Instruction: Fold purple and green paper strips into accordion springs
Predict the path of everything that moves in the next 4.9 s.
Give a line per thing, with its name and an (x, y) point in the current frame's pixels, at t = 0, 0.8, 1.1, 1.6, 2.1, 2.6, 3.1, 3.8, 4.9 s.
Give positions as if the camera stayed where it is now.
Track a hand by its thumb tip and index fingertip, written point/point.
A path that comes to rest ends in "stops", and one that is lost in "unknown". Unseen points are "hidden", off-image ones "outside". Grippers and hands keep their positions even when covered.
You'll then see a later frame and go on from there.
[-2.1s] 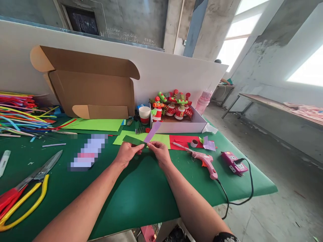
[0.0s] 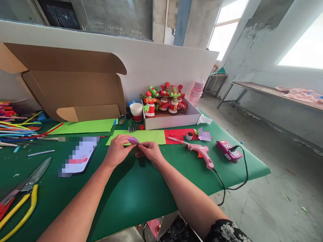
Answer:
joined purple and green paper strips: (135, 141) (142, 149) (142, 150) (144, 151) (139, 148) (137, 137) (144, 140) (141, 142) (144, 140)
left hand: (137, 142)/(138, 143) (135, 143)/(143, 144) (134, 143)/(143, 144) (134, 142)/(141, 141) (140, 146)/(138, 149) (136, 137)/(133, 140) (143, 140)/(140, 145) (137, 136)/(137, 146) (142, 143)/(136, 148)
right hand: (134, 144)/(136, 147) (138, 140)/(138, 145) (140, 141)/(139, 145) (138, 141)/(140, 144) (139, 145)/(137, 141) (137, 139)/(138, 140) (139, 140)/(141, 142) (140, 140)/(140, 143) (142, 139)/(146, 142)

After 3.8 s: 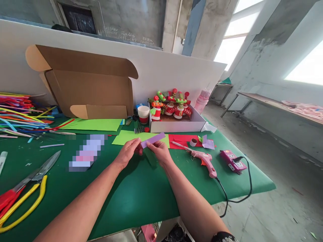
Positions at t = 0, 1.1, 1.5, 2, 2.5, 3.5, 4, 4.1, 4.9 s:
joined purple and green paper strips: (147, 144) (150, 143) (147, 145) (140, 136) (144, 140) stops
left hand: (143, 138)/(142, 148) (147, 145)/(142, 150) (145, 147)/(140, 151) (142, 139)/(140, 139) (147, 143)/(145, 142) (144, 143)/(143, 145) (147, 144)/(144, 146) (148, 144)/(144, 145) (150, 146)/(146, 146)
right hand: (146, 142)/(145, 145) (148, 141)/(151, 145) (160, 135)/(161, 139) (145, 142)/(146, 140) (145, 141)/(147, 147) (146, 143)/(148, 145) (144, 144)/(147, 147) (145, 142)/(146, 146) (145, 141)/(145, 145)

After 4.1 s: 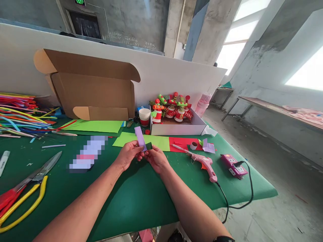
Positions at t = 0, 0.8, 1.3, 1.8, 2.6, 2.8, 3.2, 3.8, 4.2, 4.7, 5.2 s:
joined purple and green paper strips: (143, 145) (143, 144) (151, 140) (147, 141) (147, 142) (148, 142) (142, 144) stops
right hand: (145, 145)/(146, 148) (145, 144)/(145, 148) (153, 141)/(152, 144) (148, 142)/(147, 143) (146, 144)/(146, 144) (147, 144)/(146, 144) (145, 147)/(143, 148) (143, 147)/(146, 149) (143, 147)/(146, 151) (143, 147)/(145, 149) (141, 150)/(144, 150)

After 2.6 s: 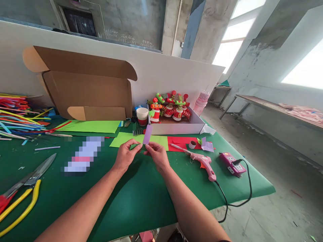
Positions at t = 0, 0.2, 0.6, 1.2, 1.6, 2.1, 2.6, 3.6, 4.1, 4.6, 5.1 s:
joined purple and green paper strips: (145, 142) (146, 142) (140, 144) (139, 143) (140, 145) (141, 144) (139, 144) (143, 148) (147, 153) (147, 152) (141, 143)
left hand: (144, 143)/(140, 148) (145, 144)/(140, 149) (144, 150)/(143, 149) (143, 147)/(141, 150) (144, 150)/(141, 154) (144, 148)/(142, 152) (143, 148)/(139, 151) (140, 146)/(144, 148) (141, 147)/(149, 147) (136, 142)/(142, 139) (148, 146)/(147, 143)
right hand: (144, 144)/(144, 144) (145, 144)/(144, 144) (143, 147)/(141, 148) (141, 148)/(144, 149) (141, 148)/(144, 151) (140, 147)/(143, 149) (139, 150)/(142, 151) (143, 146)/(143, 149) (146, 144)/(146, 148) (147, 143)/(149, 147) (145, 144)/(148, 145)

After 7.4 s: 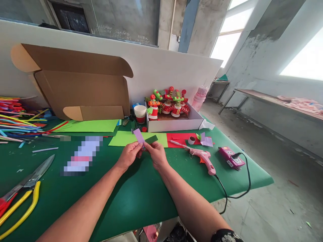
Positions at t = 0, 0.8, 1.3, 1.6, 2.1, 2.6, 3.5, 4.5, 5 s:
joined purple and green paper strips: (143, 141) (140, 139) (139, 139) (138, 140) (137, 139) (140, 141) (136, 139) (141, 143) (140, 142)
left hand: (145, 141)/(143, 150) (143, 140)/(140, 142) (143, 142)/(141, 142) (143, 142)/(141, 140) (141, 141)/(138, 140) (145, 144)/(142, 142) (140, 141)/(136, 141) (134, 136)/(135, 136) (139, 144)/(137, 142)
right hand: (143, 141)/(149, 147) (139, 142)/(145, 145) (139, 141)/(144, 145) (140, 142)/(144, 142) (143, 139)/(143, 140) (142, 141)/(143, 144) (146, 137)/(150, 142) (140, 141)/(142, 145) (136, 145)/(137, 148)

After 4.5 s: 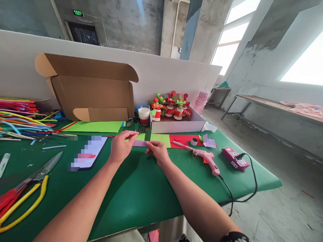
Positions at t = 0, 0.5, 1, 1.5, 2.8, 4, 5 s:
left hand: (138, 135)/(139, 135) (143, 143)/(141, 141) (145, 142)/(143, 145) (141, 142)/(148, 143) (147, 139)/(144, 141) (145, 140)/(143, 141) (148, 145)/(146, 147)

